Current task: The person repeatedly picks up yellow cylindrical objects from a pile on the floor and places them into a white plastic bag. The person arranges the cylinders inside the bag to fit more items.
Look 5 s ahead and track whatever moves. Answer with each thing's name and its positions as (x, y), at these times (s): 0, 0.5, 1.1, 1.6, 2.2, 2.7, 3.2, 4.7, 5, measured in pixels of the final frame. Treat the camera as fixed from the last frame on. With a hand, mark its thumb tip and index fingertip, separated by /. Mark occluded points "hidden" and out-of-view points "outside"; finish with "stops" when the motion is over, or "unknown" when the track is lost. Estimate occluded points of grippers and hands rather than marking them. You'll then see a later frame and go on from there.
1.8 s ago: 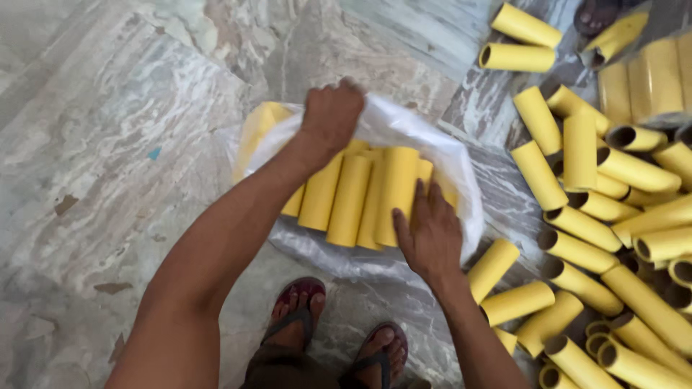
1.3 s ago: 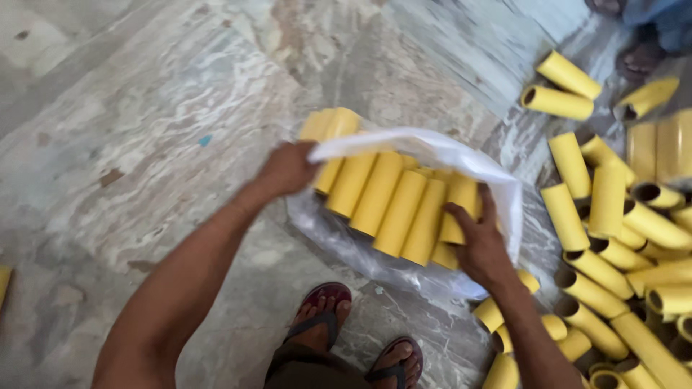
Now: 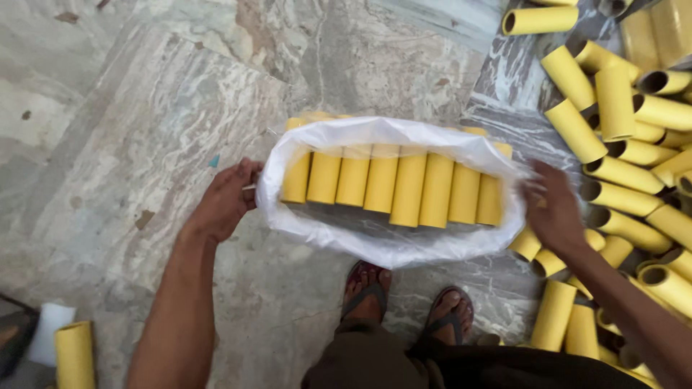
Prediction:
bunch of yellow tubes: (528, 242) (528, 242) (528, 242) (528, 242) (540, 224) (573, 317) (558, 328) (639, 263) (497, 274)
bunch of yellow tubes: (564, 255) (564, 255) (564, 255) (564, 255) (586, 239) outside outside outside (647, 379)
left hand: (243, 163)/(262, 170) (295, 173)/(293, 164) (263, 165)/(271, 170) (263, 166)/(231, 121) (537, 249)/(578, 222) (553, 293)/(562, 282) (554, 291)/(576, 288) (631, 265)/(656, 266) (521, 285)/(522, 282)
right hand: (522, 201)/(521, 172) (487, 210)/(482, 200) (545, 188)/(531, 172) (564, 181)/(564, 180) (595, 266)/(607, 242) outside outside outside outside

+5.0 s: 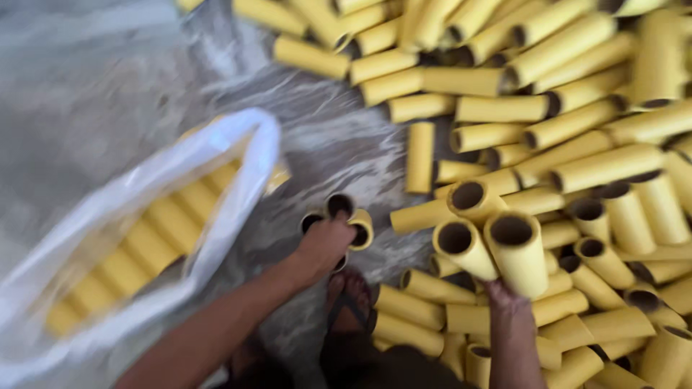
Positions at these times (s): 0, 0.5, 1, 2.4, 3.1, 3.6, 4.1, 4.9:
white plastic bag: (146, 243) (146, 243) (146, 243) (146, 243) (134, 240) (132, 251) (100, 262) (184, 258)
bunch of yellow tubes: (338, 229) (287, 286) (87, 281) (85, 305) (78, 290) (78, 290) (78, 290) hidden
bunch of yellow tubes: (489, 236) (392, 199) (157, 208) outside (65, 263) (124, 226) (136, 231) hidden
left hand: (340, 238)/(342, 234) (239, 318)/(257, 303) (103, 366)/(79, 352) outside (131, 325)/(114, 301) (110, 294)/(109, 245) (218, 199)/(212, 188) (394, 303)/(432, 296)
right hand: (508, 245)/(526, 227) (400, 187)/(392, 163) (180, 224)/(175, 196) outside (182, 166)/(188, 147) (198, 179)/(201, 172) (213, 217)/(195, 181) (535, 268)/(543, 260)

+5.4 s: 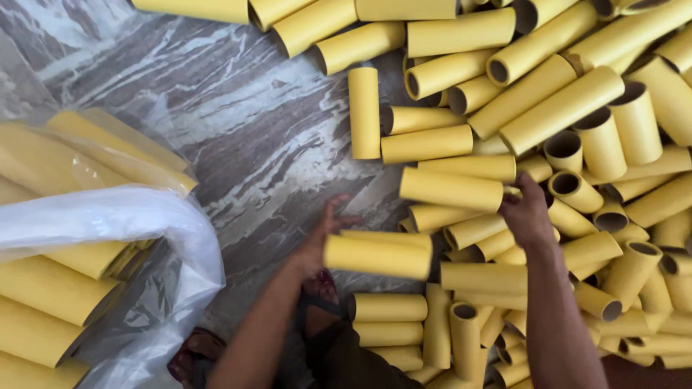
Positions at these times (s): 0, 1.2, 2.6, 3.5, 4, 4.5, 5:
white plastic bag: (103, 254) (103, 254) (103, 254) (103, 254) (103, 254) (103, 254) outside
bunch of yellow tubes: (378, 255) (402, 225) (285, 195) (144, 352) outside outside outside
bunch of yellow tubes: (456, 184) (578, 294) (371, 230) (353, 253) outside outside outside
left hand: (346, 222)/(347, 206) (392, 198)/(413, 195) (304, 202)/(304, 186) (108, 345)/(132, 305) outside outside outside
right hand: (487, 200)/(500, 176) (571, 255)/(572, 224) (396, 257)/(385, 249) (385, 255)/(375, 238) (56, 360)/outside outside outside

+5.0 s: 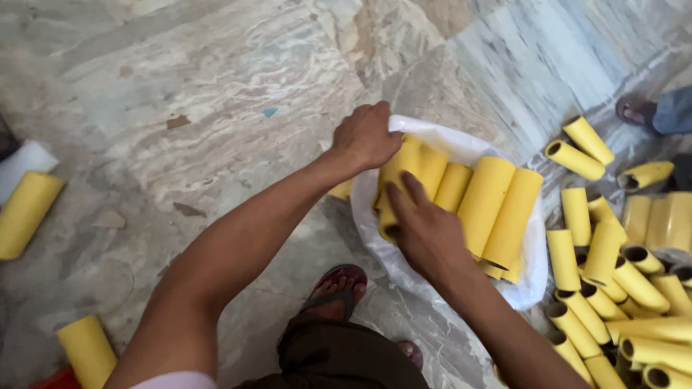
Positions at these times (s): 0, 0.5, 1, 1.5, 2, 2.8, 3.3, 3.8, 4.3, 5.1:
white plastic bag: (449, 211) (440, 223) (439, 209) (456, 222) (452, 204) (561, 237) (561, 237) (515, 227) (496, 225) (486, 245)
bunch of yellow tubes: (416, 184) (417, 206) (407, 181) (415, 187) (412, 177) (412, 177) (412, 177) (412, 177) (412, 177) hidden
bunch of yellow tubes: (497, 214) (494, 212) (495, 234) (495, 234) (527, 230) (520, 229) (512, 231) (512, 231) (512, 231) hidden
yellow cardboard tube: (543, 365) (543, 365) (543, 365) (543, 365) (543, 365) (543, 365) (570, 372) (527, 283) (543, 269) hidden
left hand: (394, 141)/(380, 127) (366, 161)/(371, 165) (370, 136)/(369, 116) (382, 187)/(367, 143) (521, 284)/(561, 265) (552, 298)/(591, 261) outside/(690, 378) (580, 362)/(624, 322) (564, 302)/(605, 266) outside/(628, 380)
right hand: (395, 236)/(396, 190) (449, 259)/(452, 217) (371, 211)/(370, 164) (366, 219)/(367, 197) (559, 265)/(571, 260) (580, 339)/(619, 337) outside/(628, 378) (622, 282)/(623, 276) (617, 299)/(621, 290) outside

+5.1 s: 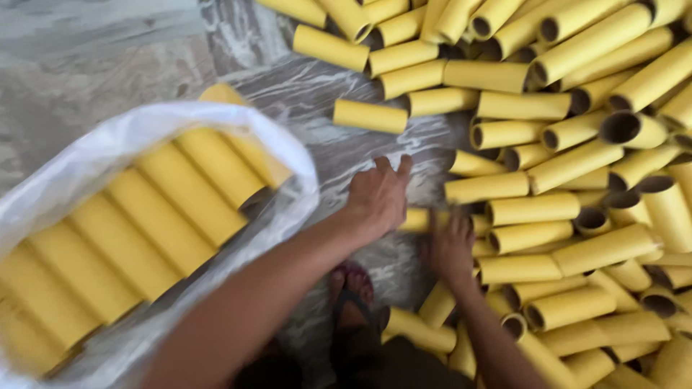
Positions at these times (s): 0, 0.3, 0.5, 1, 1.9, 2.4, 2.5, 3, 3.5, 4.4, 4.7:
bunch of yellow tubes: (370, 116) (386, 115) (384, 109) (504, 197) (372, 199) (367, 202) (369, 199) (375, 198) (385, 167) (369, 182) (358, 180)
bunch of yellow tubes: (422, 220) (422, 220) (463, 228) (553, 268) (433, 194) (424, 154) (407, 149) (399, 133) (377, 107) (420, 282) (432, 282)
left hand: (399, 207)/(401, 157) (419, 139)/(402, 103) (390, 130)/(375, 111) (485, 209)/(465, 178) (379, 211)/(377, 212) (365, 217)/(367, 210) (364, 210)/(364, 208) (375, 190)/(371, 183) (358, 156)/(353, 147) (372, 210)/(375, 196) (372, 190)/(366, 181)
right hand: (421, 243)/(435, 207) (395, 253)/(422, 221) (418, 246)/(425, 222) (563, 286)/(568, 280) (459, 212)/(459, 198) (444, 181)/(446, 175) (431, 176)/(435, 177) (425, 159)/(434, 162) (421, 142)/(390, 123) (437, 256)/(420, 256) (463, 274)/(446, 265)

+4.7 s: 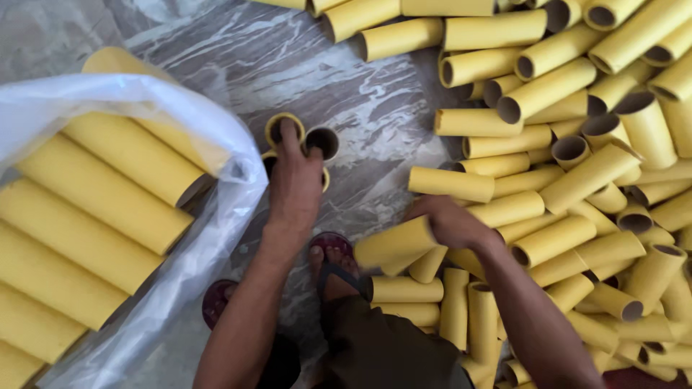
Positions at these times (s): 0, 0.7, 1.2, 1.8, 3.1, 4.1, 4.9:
white plastic bag: (119, 216) (119, 216) (119, 216) (119, 216) (47, 250) (103, 214) (94, 203)
bunch of yellow tubes: (297, 151) (350, 191) outside outside outside outside outside
bunch of yellow tubes: (396, 246) (428, 225) (363, 165) outside outside (85, 184) (101, 165)
left hand: (314, 160)/(305, 151) (367, 238)/(371, 233) outside outside outside (153, 182)/(124, 143) outside
right hand: (427, 232)/(409, 225) (417, 192)/(424, 162) (380, 235)/(359, 213) outside/(105, 351) outside (160, 89)/(167, 85) (262, 180)/(236, 169)

